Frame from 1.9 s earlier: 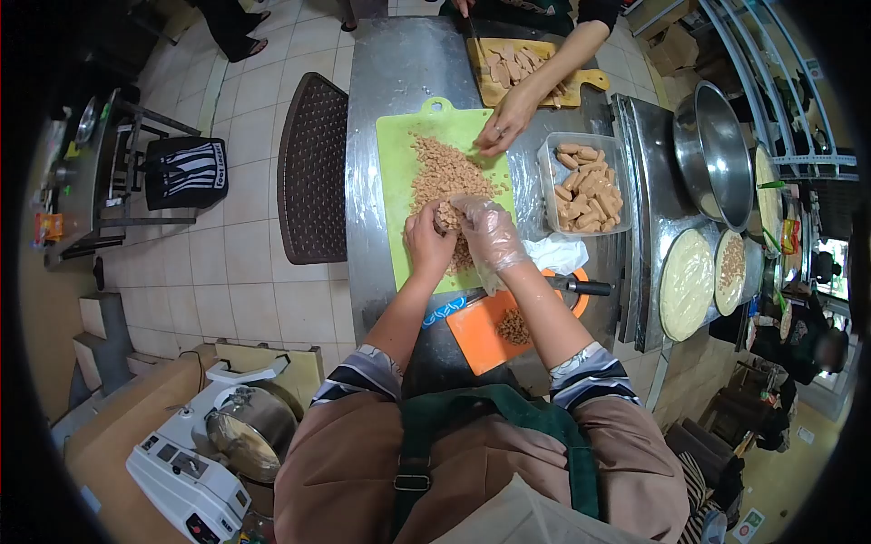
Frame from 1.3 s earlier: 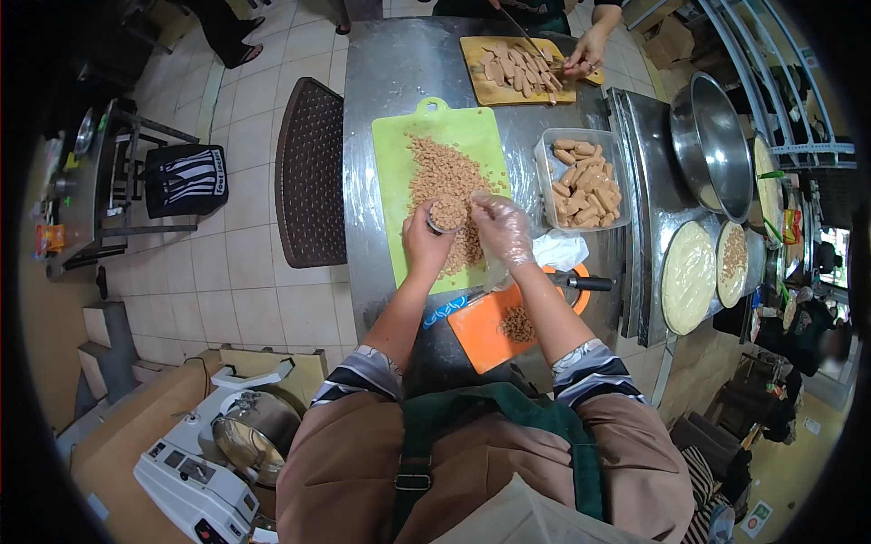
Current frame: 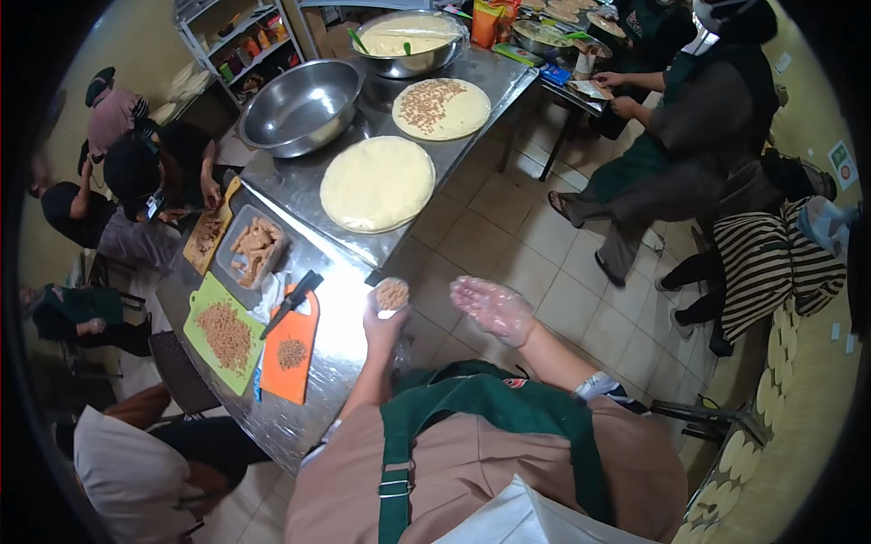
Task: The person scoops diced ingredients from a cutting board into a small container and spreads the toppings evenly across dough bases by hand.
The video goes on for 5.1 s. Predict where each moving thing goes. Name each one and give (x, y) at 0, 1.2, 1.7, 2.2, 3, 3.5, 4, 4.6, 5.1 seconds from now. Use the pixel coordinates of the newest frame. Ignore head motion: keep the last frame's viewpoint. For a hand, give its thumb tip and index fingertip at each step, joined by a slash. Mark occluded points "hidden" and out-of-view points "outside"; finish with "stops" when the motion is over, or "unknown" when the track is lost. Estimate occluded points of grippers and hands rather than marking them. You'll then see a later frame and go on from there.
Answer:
small clear plastic cup: (391, 295) (455, 94) (435, 112) (416, 121) (395, 145) stops
left hand: (410, 309)/(389, 288) (457, 102)/(453, 88) (448, 114)/(431, 113) (431, 121)/(411, 121) (410, 146)/(391, 145) stops
right hand: (478, 282)/(465, 283) (460, 88)/(453, 89) (464, 80)/(460, 85) (459, 78)/(456, 85) (473, 108)/(466, 105) (463, 99)/(462, 102) (453, 111)/(451, 113) stops

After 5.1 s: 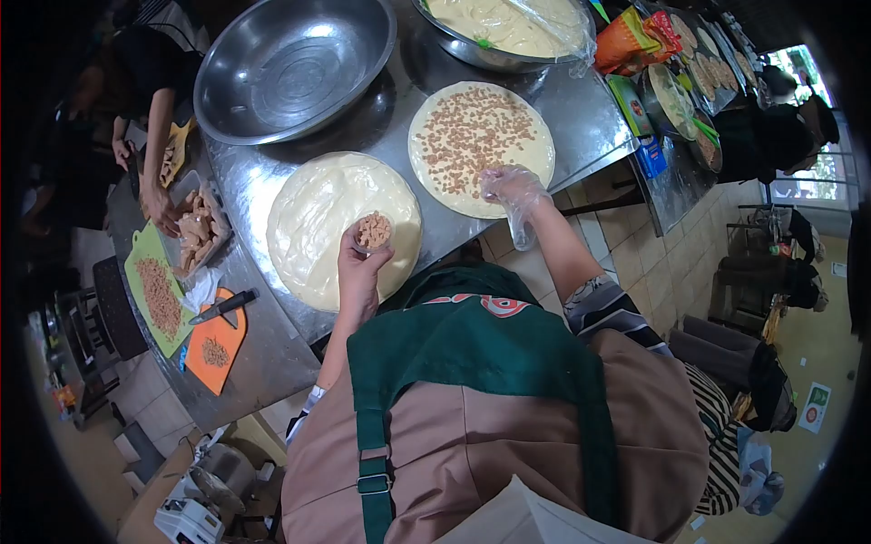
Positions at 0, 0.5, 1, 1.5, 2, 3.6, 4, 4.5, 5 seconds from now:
small clear plastic cup: (373, 231) (365, 235) (365, 236) (447, 197) (498, 180) (406, 208) (398, 217) stops
left hand: (389, 252)/(369, 221) (385, 253)/(364, 224) (382, 255)/(361, 225) (447, 217)/(439, 184) (490, 187)/(500, 163) (418, 229)/(403, 195) (410, 238)/(395, 203) stops
right hand: (485, 182)/(482, 179) (490, 200)/(488, 195) (477, 192)/(478, 188) (508, 160)/(490, 160) (509, 162)/(493, 156) (528, 181)/(525, 179) (515, 188)/(513, 186) (502, 199)/(499, 197) (514, 202)/(512, 198)

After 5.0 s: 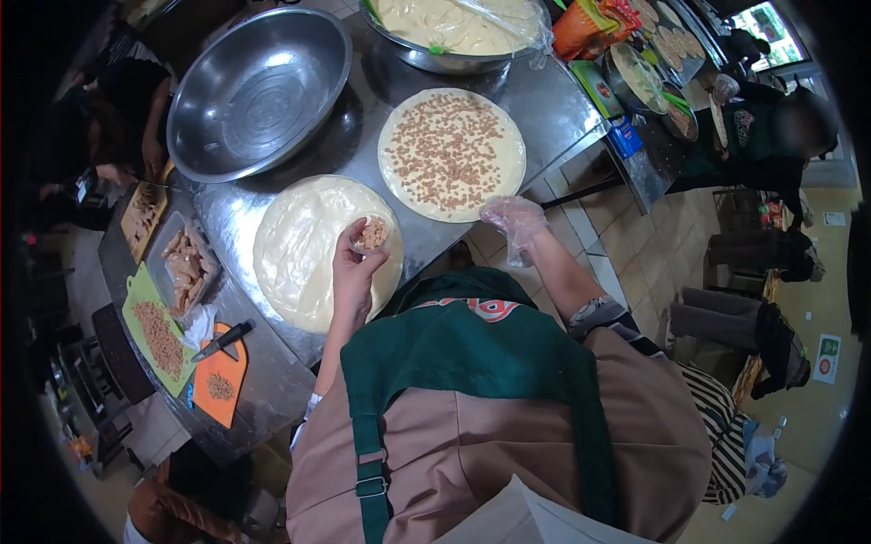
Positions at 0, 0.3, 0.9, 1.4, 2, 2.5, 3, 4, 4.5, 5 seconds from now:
small clear plastic cup: (370, 235) (365, 237) (382, 224) (480, 171) (467, 170) (435, 196) (433, 199) (421, 208) stops
left hand: (385, 254)/(367, 222) (380, 256)/(360, 223) (397, 244)/(377, 210) (469, 183)/(479, 152) (479, 185)/(460, 158) (447, 213)/(422, 186) (447, 216)/(423, 189) (436, 224)/(412, 196) (441, 220)/(416, 192) (444, 218)/(416, 192)
right hand: (489, 202)/(487, 199) (503, 192)/(501, 192) (508, 157)/(504, 153) (490, 145)/(476, 149) (519, 142)/(507, 147) (517, 146)/(512, 146) (519, 167)/(516, 167) (517, 170)/(515, 167) (523, 154)/(523, 156) (521, 136)/(517, 133)

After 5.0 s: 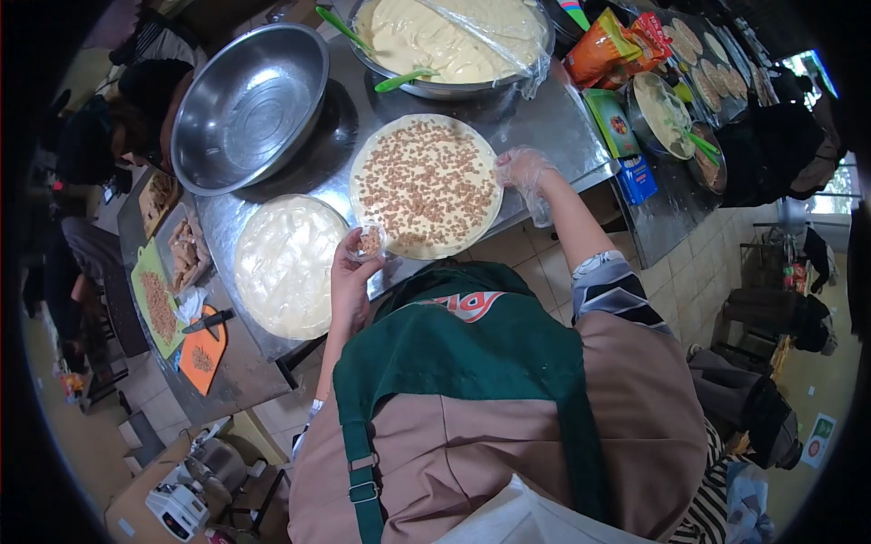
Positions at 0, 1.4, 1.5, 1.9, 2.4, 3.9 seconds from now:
small clear plastic cup: (367, 243) (431, 201) (418, 202) (380, 235) (371, 249) (335, 291)
left hand: (380, 261)/(362, 230) (422, 213)/(435, 185) (416, 220)/(414, 185) (390, 256)/(370, 224) (380, 269)/(356, 237) (352, 306)/(324, 280)
right hand: (499, 173)/(498, 169) (449, 186)/(431, 191) (458, 186)/(444, 187) (483, 152)/(481, 152) (475, 139)/(469, 132) (399, 120)/(396, 124)

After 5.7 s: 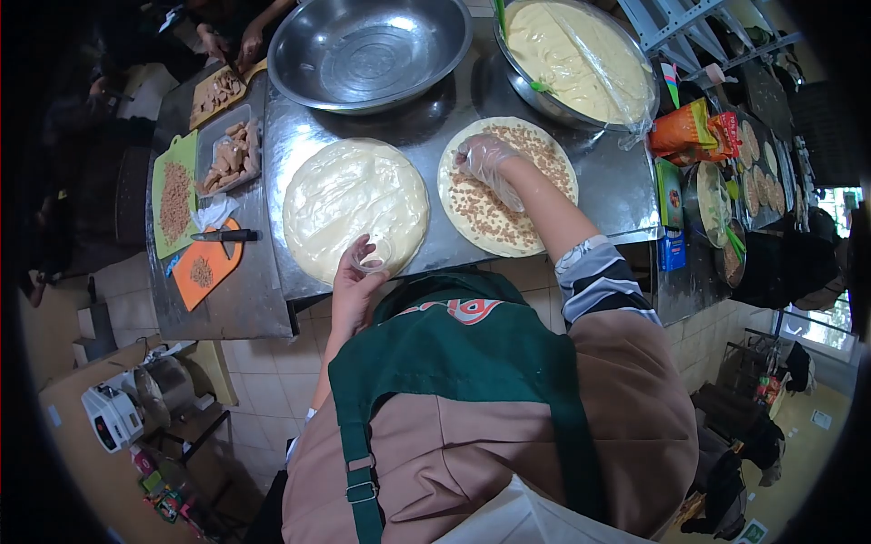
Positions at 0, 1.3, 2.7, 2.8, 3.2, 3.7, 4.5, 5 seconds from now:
small clear plastic cup: (372, 254) (383, 240) (474, 230) (502, 238) (508, 225) (428, 274) (285, 444) (231, 423)
left hand: (385, 278)/(368, 238) (390, 268)/(380, 224) (461, 239)/(483, 212) (489, 249)/(514, 239) (500, 233)/(514, 206) (444, 292)/(419, 261) (300, 448)/(277, 434) (242, 426)/(229, 417)
right hand: (464, 168)/(463, 164) (487, 206)/(485, 207) (511, 210)/(495, 205) (512, 221)/(496, 217) (545, 216)/(531, 216) (606, 159)/(578, 156) (405, 275)/(393, 272) (247, 266)/(245, 262)

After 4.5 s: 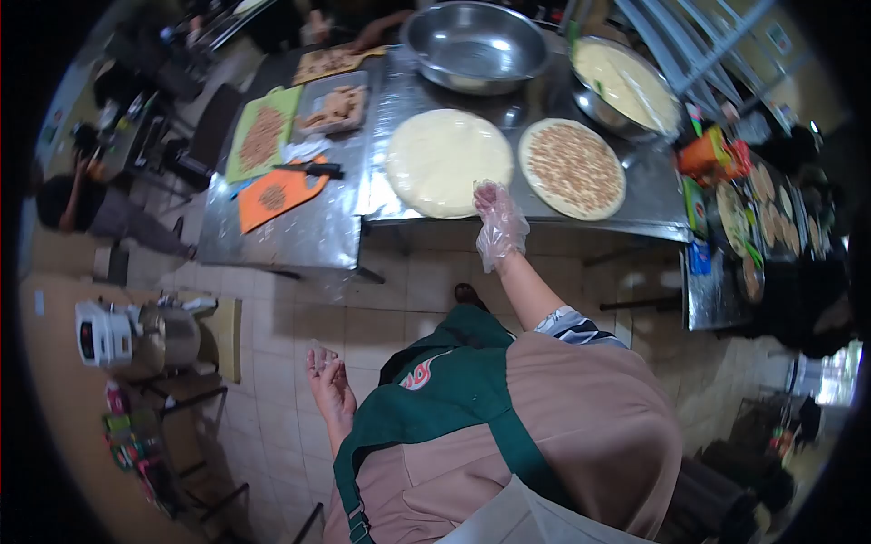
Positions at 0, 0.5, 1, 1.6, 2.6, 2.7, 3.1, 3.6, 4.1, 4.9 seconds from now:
small clear plastic cup: (320, 358) (257, 331) (227, 259) (203, 194) (213, 192) (220, 185) (231, 161) (249, 141) (249, 141) (242, 152)
left hand: (338, 362)/(312, 348) (271, 332)/(256, 328) (235, 256)/(227, 254) (208, 192)/(206, 187) (218, 191)/(215, 186) (224, 187)/(220, 180) (233, 165)/(228, 155) (246, 150)/(246, 135) (250, 146)/(247, 135) (244, 158)/(240, 147)
right hand: (503, 188)/(491, 188) (361, 158)/(356, 158) (270, 164)/(277, 161) (246, 168)/(260, 157) (245, 134)/(260, 117) (244, 138)/(257, 121) (251, 144)/(257, 129) (249, 129)/(254, 125) (247, 128)/(249, 124) (251, 125)/(260, 118)

